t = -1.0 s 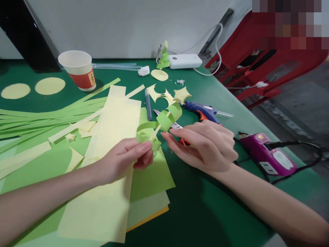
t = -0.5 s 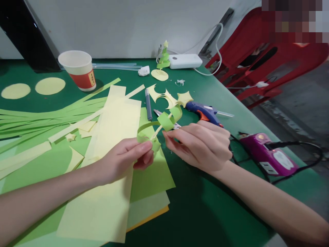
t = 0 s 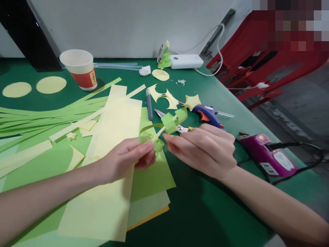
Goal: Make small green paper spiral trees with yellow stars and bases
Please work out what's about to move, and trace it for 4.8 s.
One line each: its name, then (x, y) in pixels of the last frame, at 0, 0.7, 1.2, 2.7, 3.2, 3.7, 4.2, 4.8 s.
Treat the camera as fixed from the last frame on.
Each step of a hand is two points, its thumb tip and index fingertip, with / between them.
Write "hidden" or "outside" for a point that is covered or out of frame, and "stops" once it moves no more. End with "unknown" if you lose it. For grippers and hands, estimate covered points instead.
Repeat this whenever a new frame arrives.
green paper spiral tree with yellow star and stick: (167, 126) (170, 130) (167, 128) (175, 133) (166, 123) (152, 112) stops
left hand: (158, 143)/(147, 167) (159, 144)/(148, 170) (159, 142)/(148, 169) (160, 145)/(149, 174) (158, 140)/(146, 168) (148, 129)/(143, 160) stops
right hand: (165, 138)/(168, 140) (166, 143)/(169, 148) (166, 144)/(168, 149) (166, 149)/(169, 154) unknown

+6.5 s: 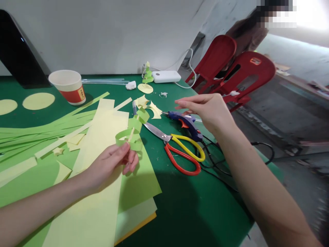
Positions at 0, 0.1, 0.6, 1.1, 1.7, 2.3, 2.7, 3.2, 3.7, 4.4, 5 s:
green paper spiral tree with yellow star and stick: (134, 126) (134, 125) (134, 126) (134, 126) (134, 126) (135, 126) (135, 127) (136, 130) (134, 130) (136, 131) (138, 133)
left hand: (133, 144)/(131, 168) (133, 144)/(131, 168) (133, 143)/(131, 167) (131, 143)/(129, 166) (132, 142)/(130, 168) (132, 143)/(129, 168) (133, 144)/(132, 169) (136, 152)/(134, 171) (138, 154)/(134, 171) (138, 154)/(133, 172) (140, 157)/(137, 175)
right hand: (178, 103)/(179, 103) (179, 102)/(177, 101) (178, 104)/(179, 101) (172, 84)/(172, 91) (165, 84)/(167, 87) (163, 85)/(166, 88) (173, 85)/(171, 82) (140, 152)/(137, 153) (137, 154)/(134, 157) (144, 153)/(141, 155) (139, 160)/(138, 166)

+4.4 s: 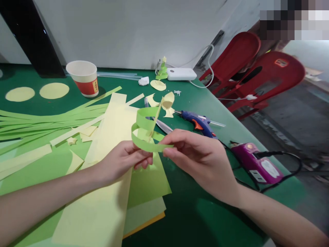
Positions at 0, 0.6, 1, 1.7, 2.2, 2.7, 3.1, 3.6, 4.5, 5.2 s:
green paper spiral tree with yellow star and stick: (153, 126) (156, 129) (158, 130) (163, 134) (164, 134) (162, 134) (162, 133) (161, 134) (157, 131) (166, 136)
left hand: (153, 150)/(146, 168) (155, 153)/(151, 171) (155, 156)/(154, 173) (160, 160)/(156, 181) (161, 161)/(157, 182) (161, 164)/(157, 183) (161, 161)/(158, 181) (160, 164)/(159, 182) (161, 160)/(156, 181) (162, 162)/(158, 182)
right hand: (163, 150)/(159, 151) (156, 156)/(155, 162) (154, 157)/(157, 165) (152, 158)/(157, 168) (149, 158)/(155, 168) (146, 158)/(170, 157) (158, 150)/(166, 136) (152, 155)/(167, 149) (159, 151)/(169, 154) (172, 137)/(173, 122)

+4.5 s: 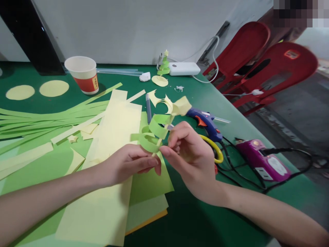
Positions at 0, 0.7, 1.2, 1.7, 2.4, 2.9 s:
green paper spiral tree with yellow star and stick: (158, 128) (168, 133) (170, 135) (174, 142) (175, 137) (163, 145)
left hand: (163, 157)/(158, 179) (163, 159)/(160, 180) (161, 155)/(158, 176) (159, 156)/(149, 180) (151, 148)/(155, 141) (159, 155)/(172, 155)
right hand: (160, 149)/(171, 151) (175, 134)/(175, 118) (189, 128)/(180, 128) (179, 127)/(174, 127) (183, 117)/(186, 125) (169, 128)/(174, 135)

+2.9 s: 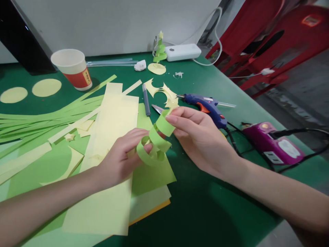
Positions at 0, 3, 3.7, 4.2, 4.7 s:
green paper spiral tree with yellow star and stick: (159, 136) (219, 126) (169, 150) (165, 156) (154, 164)
right hand: (164, 117)/(169, 125) (227, 100)/(229, 102) (165, 139)/(182, 147) (173, 136)/(165, 136) (164, 179)/(159, 163)

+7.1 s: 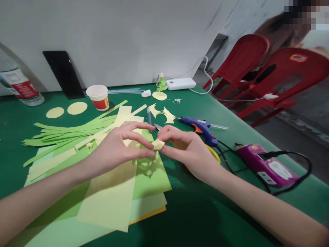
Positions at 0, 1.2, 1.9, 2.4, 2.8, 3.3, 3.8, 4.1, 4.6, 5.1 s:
green paper spiral tree with yellow star and stick: (151, 156) (155, 148) (154, 147) (156, 149) (155, 169) (156, 163) (154, 164) (169, 150) (176, 129) (172, 126)
yellow paper circle: (55, 113) (55, 113) (52, 114) (98, 110) (155, 142) (160, 136) (154, 136) (145, 130) (151, 136) (150, 136)
left hand: (158, 154)/(154, 152) (59, 119)/(58, 115) (51, 109)/(52, 106) (99, 109)/(87, 113) (152, 146)/(136, 147) (143, 131)/(151, 133) (150, 140)/(151, 144) (142, 136)/(143, 137) (131, 140)/(133, 144) (139, 151)/(148, 142)
right hand: (157, 147)/(157, 149) (161, 139)/(161, 140) (162, 137)/(162, 137) (163, 142)/(164, 142) (162, 161)/(160, 165) (164, 154)/(162, 158) (160, 159)/(158, 164) (175, 145)/(175, 148) (187, 121)/(187, 122) (179, 119)/(182, 119)

